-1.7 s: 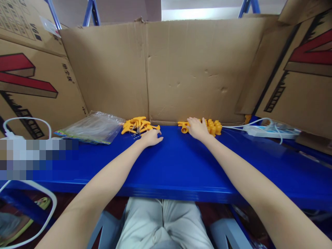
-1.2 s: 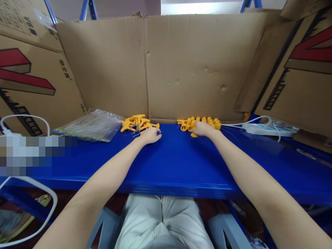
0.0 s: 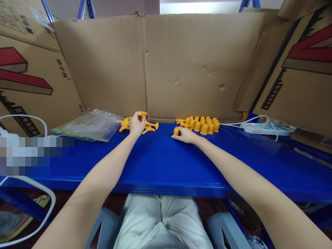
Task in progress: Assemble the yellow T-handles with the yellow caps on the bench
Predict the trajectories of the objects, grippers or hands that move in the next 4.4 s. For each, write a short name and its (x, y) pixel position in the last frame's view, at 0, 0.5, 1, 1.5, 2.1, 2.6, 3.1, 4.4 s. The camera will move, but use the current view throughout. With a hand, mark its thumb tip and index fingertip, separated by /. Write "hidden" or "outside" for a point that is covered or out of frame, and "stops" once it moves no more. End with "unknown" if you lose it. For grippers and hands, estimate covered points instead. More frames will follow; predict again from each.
yellow cap: (177, 131) (173, 132) stops
yellow corkscrew T-handle: (142, 115) (146, 116) (150, 122) (158, 129) (158, 134) stops
left hand: (144, 117)/(143, 114) (149, 114)/(148, 115) (151, 116)/(149, 118) (159, 129)/(159, 121) (157, 137)/(158, 135) (158, 137)/(157, 136) (159, 138)/(157, 136) (161, 138)/(157, 136)
right hand: (172, 137)/(176, 135) (174, 135)/(173, 132) (171, 137)/(168, 134) (171, 135)/(169, 131) (172, 135)/(170, 130) (172, 127)/(177, 137) (173, 136)/(174, 134) (174, 126)/(175, 135)

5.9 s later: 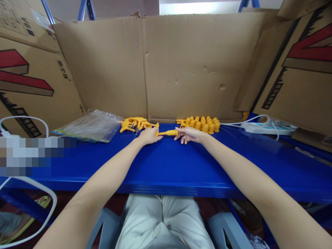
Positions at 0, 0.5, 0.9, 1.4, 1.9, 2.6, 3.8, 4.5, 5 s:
yellow cap: (172, 133) (183, 116) (176, 122) (178, 125) stops
yellow corkscrew T-handle: (159, 133) (172, 114) (172, 116) (177, 121) stops
yellow cap: hidden hidden hidden hidden hidden (203, 120) (185, 130) stops
yellow corkscrew T-handle: hidden hidden hidden hidden hidden hidden hidden (137, 119) (147, 123)
left hand: (162, 137)/(158, 134) (163, 133)/(160, 123) (162, 134)/(161, 129) (162, 135)/(161, 130) (161, 135)/(161, 132) (162, 135)/(161, 136) (143, 131)/(143, 129) (138, 122)/(141, 118) (147, 119)/(153, 118)
right hand: (174, 128)/(174, 135) (181, 114)/(183, 112) (176, 125)/(172, 123) (176, 130)/(174, 127) (197, 128)/(197, 126) (203, 125)/(199, 120) (183, 134)/(183, 128) (182, 134)/(182, 126) (182, 134)/(182, 126)

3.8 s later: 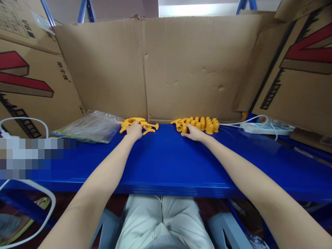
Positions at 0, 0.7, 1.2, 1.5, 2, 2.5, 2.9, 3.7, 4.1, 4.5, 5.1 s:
yellow cap: (184, 130) (183, 130) (183, 130) (183, 131) (182, 131) (181, 130) (177, 133) stops
yellow corkscrew T-handle: hidden (137, 120) (147, 124) (156, 132) (154, 136) (155, 134) (157, 135) stops
left hand: (143, 132)/(143, 129) (138, 123)/(140, 119) (147, 120)/(152, 118) (159, 135)/(168, 127) (159, 136)/(154, 133) (155, 135)/(153, 136) (158, 136)/(156, 137) (158, 136)/(157, 137) (162, 134)/(160, 136) (157, 136)/(160, 133) (160, 137)/(159, 133)
right hand: (183, 134)/(183, 129) (182, 134)/(182, 127) (182, 134)/(181, 126) (182, 135)/(181, 129) (181, 134)/(181, 131) (181, 134)/(180, 131) (179, 134)/(176, 133) unknown

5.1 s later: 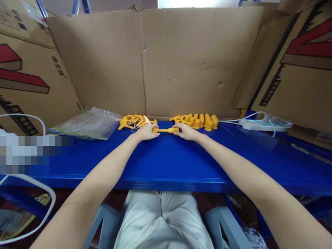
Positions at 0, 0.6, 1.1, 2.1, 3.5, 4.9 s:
right hand: (174, 133)/(170, 129) (174, 135)/(174, 129) (173, 124)/(178, 135) (173, 124)/(176, 135) (173, 133)/(176, 138) (172, 135)/(172, 131)

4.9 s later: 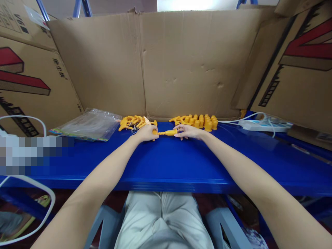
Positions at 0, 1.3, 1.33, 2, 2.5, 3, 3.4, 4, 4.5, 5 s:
right hand: (172, 136)/(172, 131) (174, 133)/(175, 133) (174, 132)/(175, 133) (173, 129)/(175, 133) (174, 128)/(176, 131) (172, 129)/(172, 129) (171, 135)/(169, 130) (171, 134)/(169, 131) (171, 134)/(170, 131) (175, 136)/(172, 126)

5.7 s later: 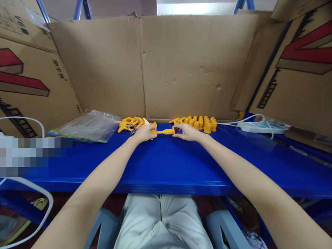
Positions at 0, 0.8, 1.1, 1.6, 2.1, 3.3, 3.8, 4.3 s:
yellow cap: (169, 131) (169, 127) (178, 110) (171, 123) (171, 124) (171, 127) stops
yellow corkscrew T-handle: (155, 132) (155, 128) (164, 114) (167, 120) stops
yellow cap: (207, 128) (207, 128) (207, 128) (207, 128) (207, 128) (207, 128) (206, 130) (187, 133)
left hand: (155, 135)/(155, 133) (156, 130)/(156, 126) (158, 128)/(156, 112) (157, 129)/(159, 120) (157, 130)/(159, 122) (158, 131)/(160, 125) (145, 127)/(146, 125) (144, 130)/(141, 128)
right hand: (173, 135)/(170, 131) (172, 126)/(170, 123) (175, 113)/(175, 109) (172, 126)/(168, 126) (171, 127)/(168, 128) (203, 132)/(205, 131) (202, 133)/(204, 131) (185, 137)/(188, 136)

